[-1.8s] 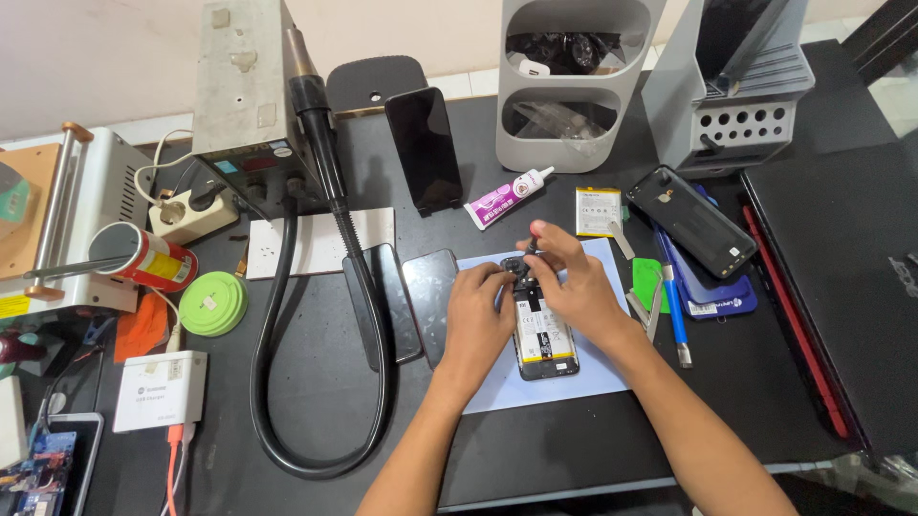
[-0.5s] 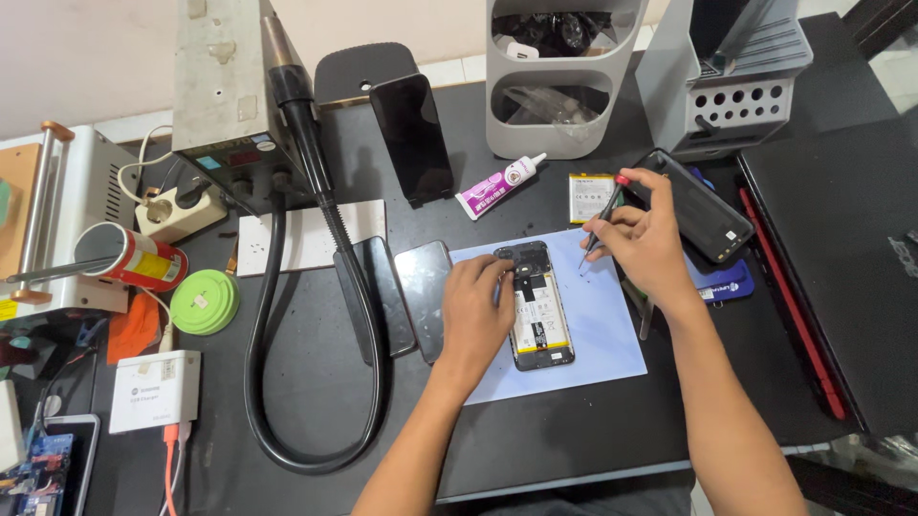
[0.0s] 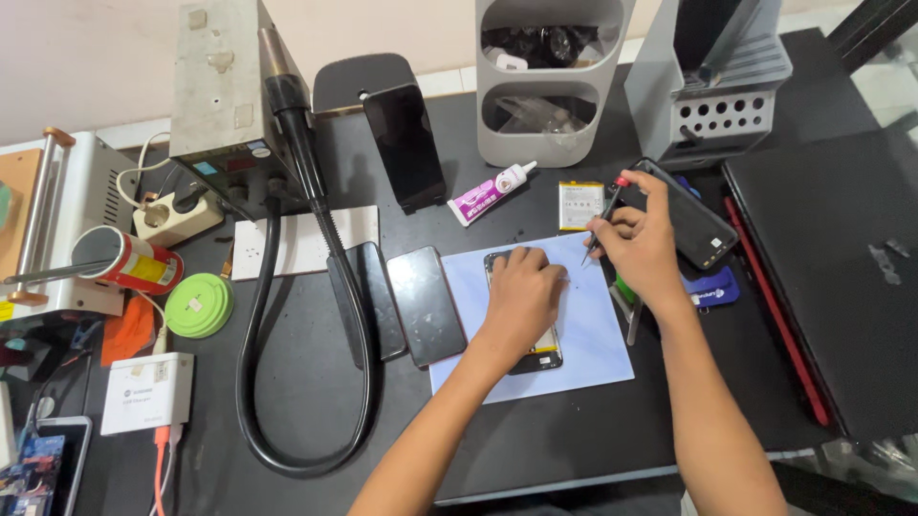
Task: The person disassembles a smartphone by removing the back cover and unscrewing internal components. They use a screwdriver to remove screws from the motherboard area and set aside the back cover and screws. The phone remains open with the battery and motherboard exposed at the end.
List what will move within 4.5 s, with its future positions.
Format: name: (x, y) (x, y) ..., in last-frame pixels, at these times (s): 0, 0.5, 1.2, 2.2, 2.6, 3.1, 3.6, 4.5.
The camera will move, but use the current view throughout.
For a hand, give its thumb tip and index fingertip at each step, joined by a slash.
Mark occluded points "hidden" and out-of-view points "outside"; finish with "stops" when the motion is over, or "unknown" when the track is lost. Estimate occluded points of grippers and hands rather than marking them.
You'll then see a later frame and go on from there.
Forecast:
black precision screwdriver with red cap: (604, 218) (604, 214) (602, 233) (555, 238) (554, 241) (558, 244) (580, 228) (554, 241)
left hand: (562, 286)/(564, 276) (552, 274)/(546, 265) (493, 261)/(498, 254) (517, 283)/(509, 281) (516, 280)/(508, 277) (511, 277)/(503, 272) (496, 273)/(490, 261) (497, 279)/(500, 273)
right hand: (595, 223)/(625, 175) (595, 219)/(627, 171) (597, 240)/(613, 197) (550, 250)/(587, 206) (547, 252)/(585, 210) (545, 248)/(591, 216) (570, 229)/(615, 205) (539, 250)/(577, 216)

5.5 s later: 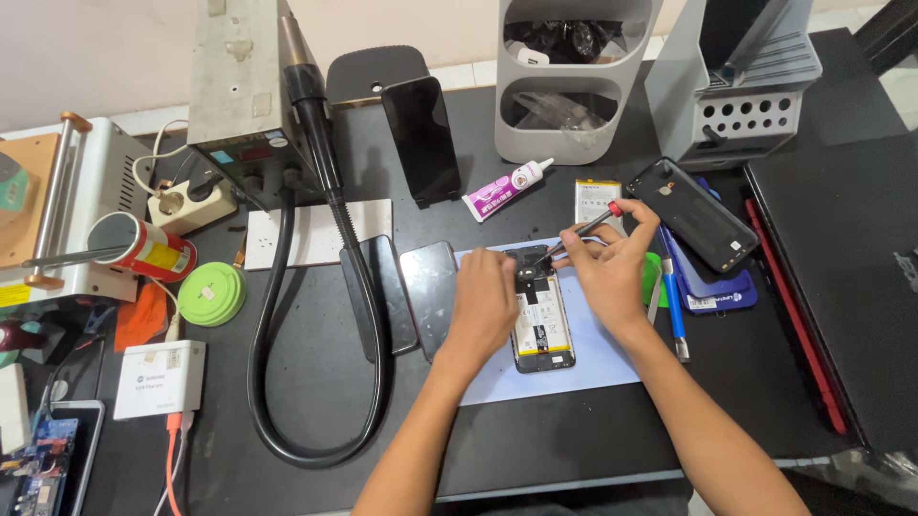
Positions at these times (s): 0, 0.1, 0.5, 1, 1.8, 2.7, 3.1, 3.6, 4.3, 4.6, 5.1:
black precision screwdriver with red cap: (581, 232) (583, 232) (598, 223) (598, 225) (595, 227) (574, 242) (578, 238) (579, 244) (576, 243) (575, 243) (607, 233)
opened smartphone with exposed battery: (536, 310) (536, 310) (536, 310) (536, 305) (530, 275) stops
left hand: (511, 264)/(507, 265) (499, 254)/(496, 263) (558, 366)/(556, 358) (561, 361)/(553, 355) (544, 301)/(541, 297) (531, 282)/(517, 269) (530, 278)/(515, 265) (522, 274)/(506, 269) (525, 275)/(509, 267) (527, 277)/(513, 266) (534, 288)/(520, 265)
right hand: (567, 237)/(613, 204) (569, 236)/(615, 204) (585, 226)/(632, 196) (585, 227)/(630, 198) (583, 227)/(625, 200) (562, 249)/(609, 211) (569, 243)/(614, 206) (560, 247)/(615, 222) (566, 241)/(609, 222) (566, 240)/(609, 220) (597, 229)/(641, 207)

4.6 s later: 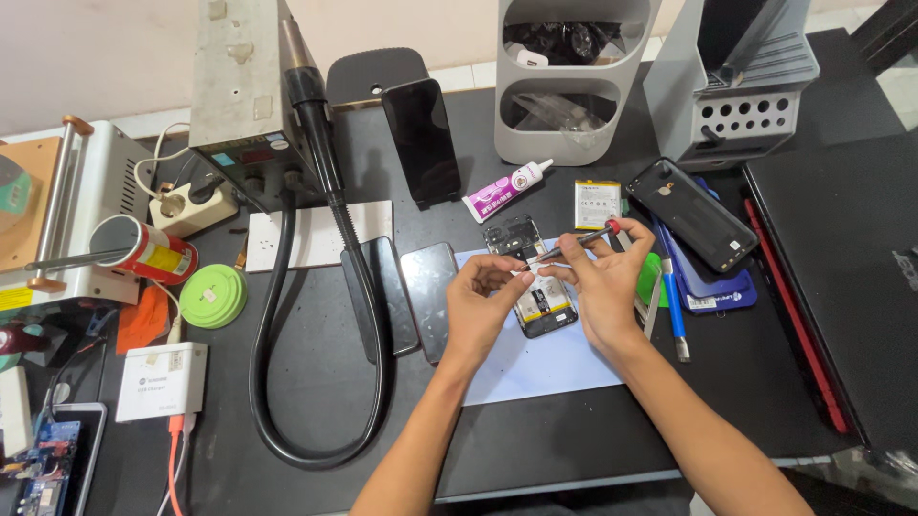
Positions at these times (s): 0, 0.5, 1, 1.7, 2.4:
black precision screwdriver with red cap: (575, 244) (606, 233) (598, 283) (586, 290) (572, 298)
left hand: (527, 278)/(513, 267) (534, 289)/(521, 265) (530, 325)/(530, 287) (530, 328)/(532, 296) (529, 326)/(532, 295)
right hand: (566, 240)/(608, 221) (597, 229)/(640, 207) (587, 287)/(635, 250) (574, 296)/(616, 259) (559, 309)/(588, 278)

